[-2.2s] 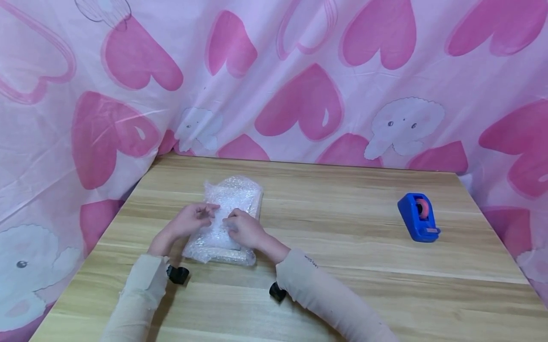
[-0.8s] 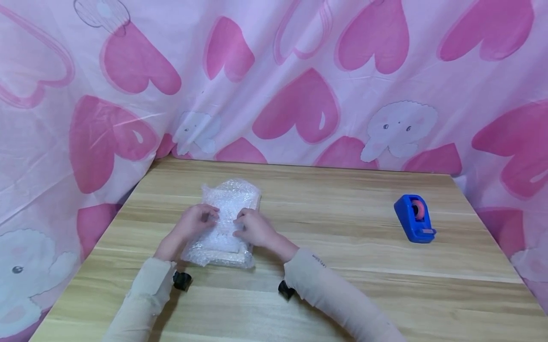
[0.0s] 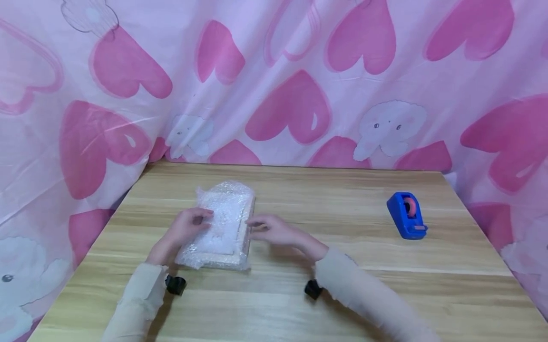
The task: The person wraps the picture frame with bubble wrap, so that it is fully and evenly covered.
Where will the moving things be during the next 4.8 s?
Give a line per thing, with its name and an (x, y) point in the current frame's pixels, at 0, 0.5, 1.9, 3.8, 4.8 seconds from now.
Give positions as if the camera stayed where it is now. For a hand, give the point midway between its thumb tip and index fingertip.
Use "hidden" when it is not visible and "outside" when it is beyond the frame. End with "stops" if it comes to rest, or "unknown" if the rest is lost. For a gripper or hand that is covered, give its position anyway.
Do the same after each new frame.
strip of clear tape: hidden hidden hidden (432, 234) (418, 230)
right hand: (249, 231) (343, 220) unknown

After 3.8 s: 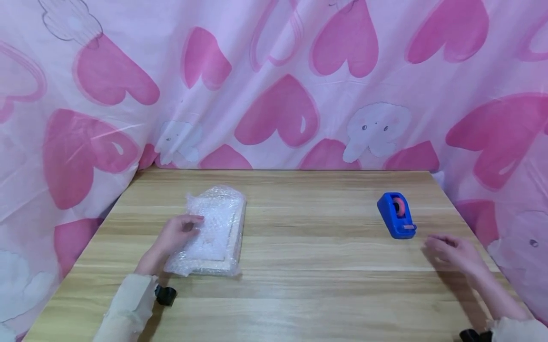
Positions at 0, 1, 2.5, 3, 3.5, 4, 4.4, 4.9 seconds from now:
strip of clear tape: (420, 233) (407, 229) (394, 228) (342, 208) (281, 205) (233, 207) (221, 208) (212, 212)
right hand: (431, 242) (415, 230) (397, 228) (345, 207) (282, 204) (235, 206) (221, 206) (213, 212)

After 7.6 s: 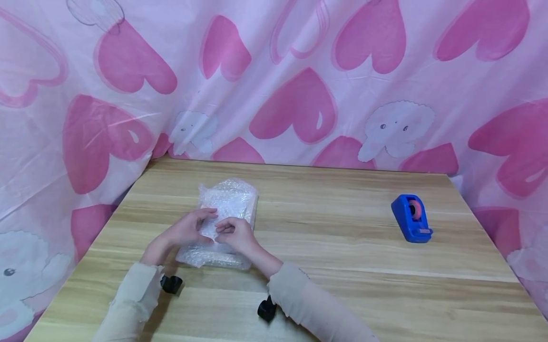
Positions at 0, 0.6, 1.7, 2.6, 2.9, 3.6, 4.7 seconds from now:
left hand: (214, 231) (213, 233) (214, 230) (215, 229) (215, 230) (213, 235) (202, 207)
right hand: (216, 235) (221, 232) (222, 230) (222, 230) (222, 230) (224, 231) (236, 214)

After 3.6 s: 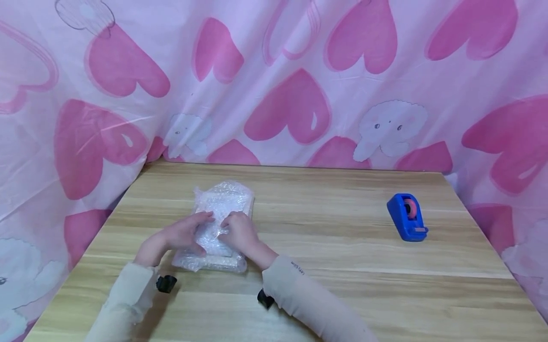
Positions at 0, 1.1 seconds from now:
left hand: (209, 237) (197, 210)
right hand: (219, 234) (232, 216)

